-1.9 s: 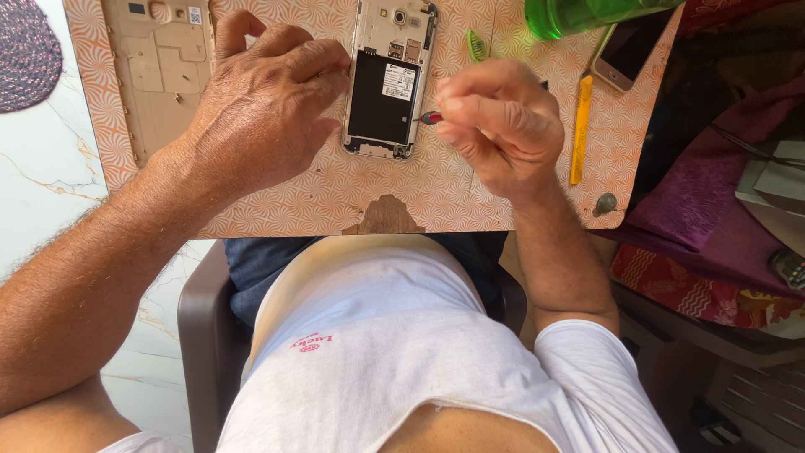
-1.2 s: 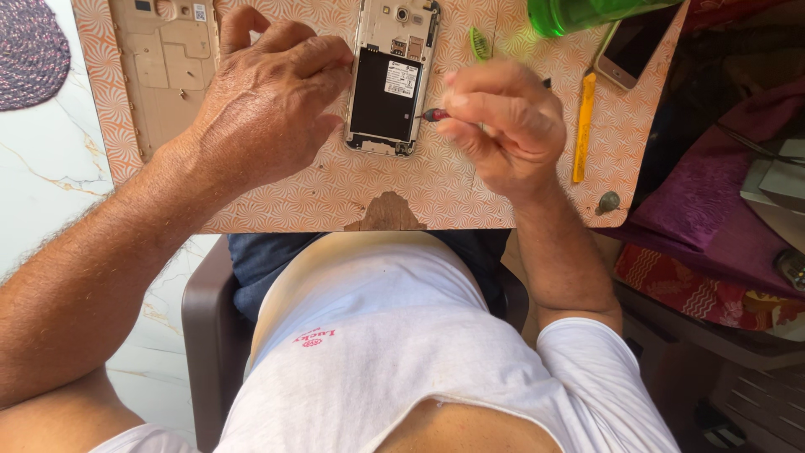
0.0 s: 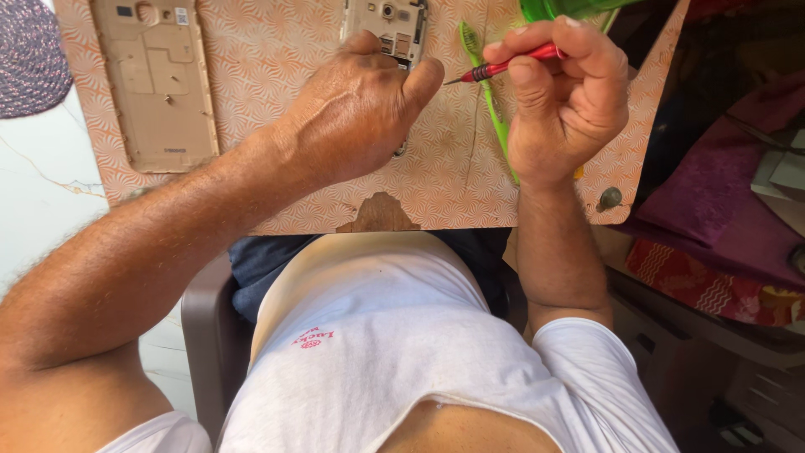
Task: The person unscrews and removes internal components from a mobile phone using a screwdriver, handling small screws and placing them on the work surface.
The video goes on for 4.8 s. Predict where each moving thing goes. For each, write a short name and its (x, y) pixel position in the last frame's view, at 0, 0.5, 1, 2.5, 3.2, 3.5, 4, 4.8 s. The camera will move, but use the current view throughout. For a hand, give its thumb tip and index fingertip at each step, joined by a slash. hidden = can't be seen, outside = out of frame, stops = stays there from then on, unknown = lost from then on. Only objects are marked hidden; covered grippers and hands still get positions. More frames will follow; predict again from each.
red precision screwdriver: (509, 64) (540, 64) (551, 61) hidden hidden hidden (455, 57) (435, 99)
tiny phone screw: (445, 84) (476, 80) (479, 82) hidden hidden hidden hidden hidden
left hand: (401, 112)/(419, 82) (420, 118)/(454, 74) (423, 110)/(447, 71) (415, 101)/(424, 90) (390, 89)/(406, 74) (286, 92)/(275, 16) (157, 76)/outside (349, 162)/(337, 142)
right hand: (520, 67)/(558, 30) (555, 62)/(611, 20) (569, 57)/(625, 14) (419, 78)/(410, 54) (420, 78)/(414, 64) (426, 90)/(414, 64) (446, 70)/(445, 35) (448, 103)/(503, 66)

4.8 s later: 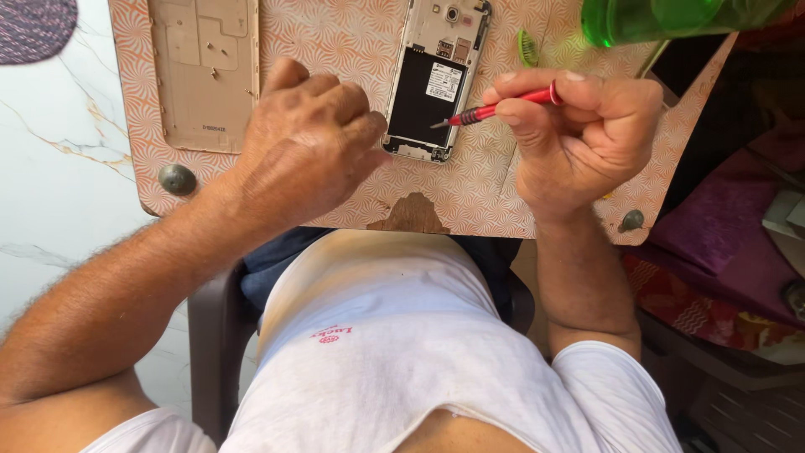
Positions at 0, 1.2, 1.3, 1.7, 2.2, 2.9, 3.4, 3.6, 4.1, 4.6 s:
red precision screwdriver: (498, 108) (440, 126) (440, 126) (438, 127) (430, 146) (438, 124) (447, 117) (447, 116) (435, 123) (428, 128)
opened smartphone with exposed battery bay: (435, 81) (438, 77) (438, 77) (438, 76) (438, 74) (446, 52) stops
left hand: (385, 154)/(375, 133) (385, 147)/(396, 116) (384, 149)/(395, 115) (384, 149)/(395, 112) (385, 143)/(394, 115) (397, 129)/(396, 110) (393, 129)/(399, 106) stops
right hand: (513, 115)/(573, 86) (450, 135)/(495, 109) (451, 136)/(494, 111) (444, 134)/(479, 117) (422, 158)/(451, 138) (435, 143)/(471, 122) (456, 117)/(494, 110) (458, 111)/(501, 110) (436, 136)/(467, 124) (428, 161)/(445, 143)

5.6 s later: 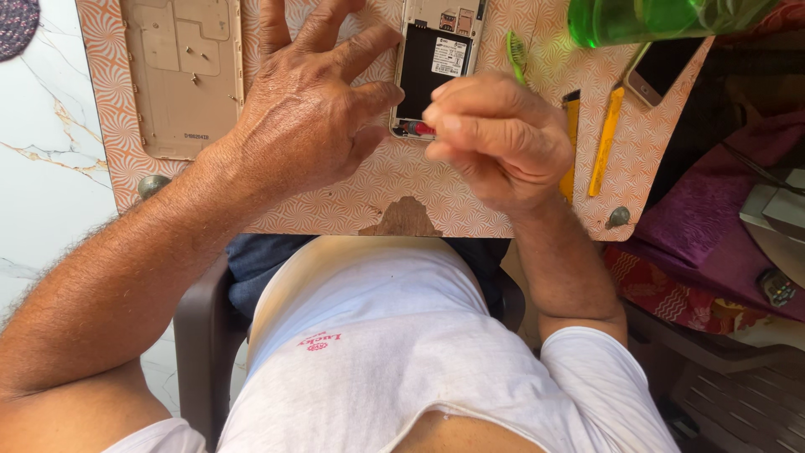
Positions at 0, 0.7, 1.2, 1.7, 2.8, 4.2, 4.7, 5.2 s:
red precision screwdriver: (425, 128) (427, 131) (426, 127) (424, 126) (420, 131) hidden (418, 117) (409, 115)
opened smartphone with exposed battery bay: (438, 58) (438, 59) (439, 56) (438, 57) (436, 54) (425, 35) stops
left hand: (377, 136)/(391, 103) (372, 130)/(390, 102) (374, 132)/(392, 101) (371, 131)/(392, 100) (372, 127)/(387, 101) (374, 122)/(382, 85) (376, 126)/(387, 82) (371, 123)/(383, 73)
right hand: (428, 153)/(444, 130) (427, 157)/(442, 133) (429, 148)/(442, 124) (430, 141)/(440, 124) (392, 141)/(405, 122) (415, 131)/(431, 104) (415, 144)/(430, 118) (419, 136)/(424, 120)

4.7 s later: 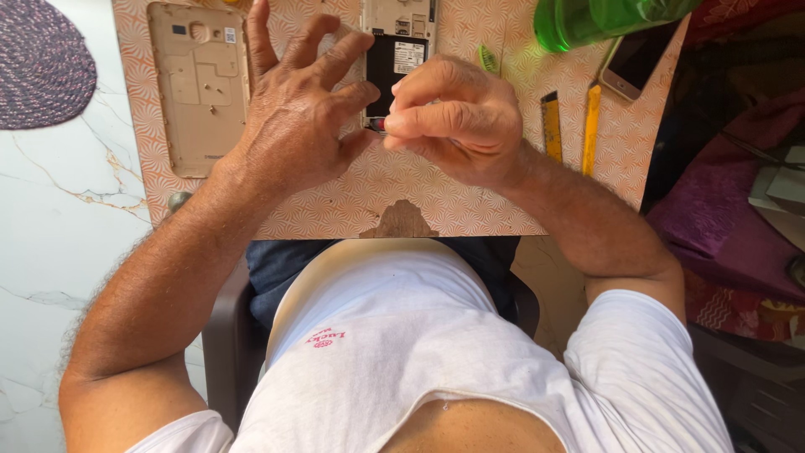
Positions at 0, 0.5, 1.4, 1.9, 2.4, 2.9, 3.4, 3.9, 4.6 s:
red precision screwdriver: (381, 125) (373, 123) (379, 121) (381, 120) (384, 118) (405, 95) (444, 25) (416, 60) (478, 35)
tiny phone screw: hidden hidden hidden hidden hidden (368, 118) (407, 78) (401, 115) hidden
left hand: (366, 145)/(371, 105) (362, 143)/(366, 98) (336, 115)/(358, 106) (334, 112)/(356, 106) (333, 109)/(356, 102) (341, 115)/(368, 58) (350, 123)/(371, 90) (355, 127)/(383, 82) (363, 133)/(407, 94)
right hand: (384, 148)/(389, 123) (387, 141)/(385, 125) (390, 134)/(389, 115) (388, 134)/(388, 114) (391, 132)/(391, 105) (424, 97)/(434, 64) outside (423, 8)/(425, 10) outside/(492, 12)

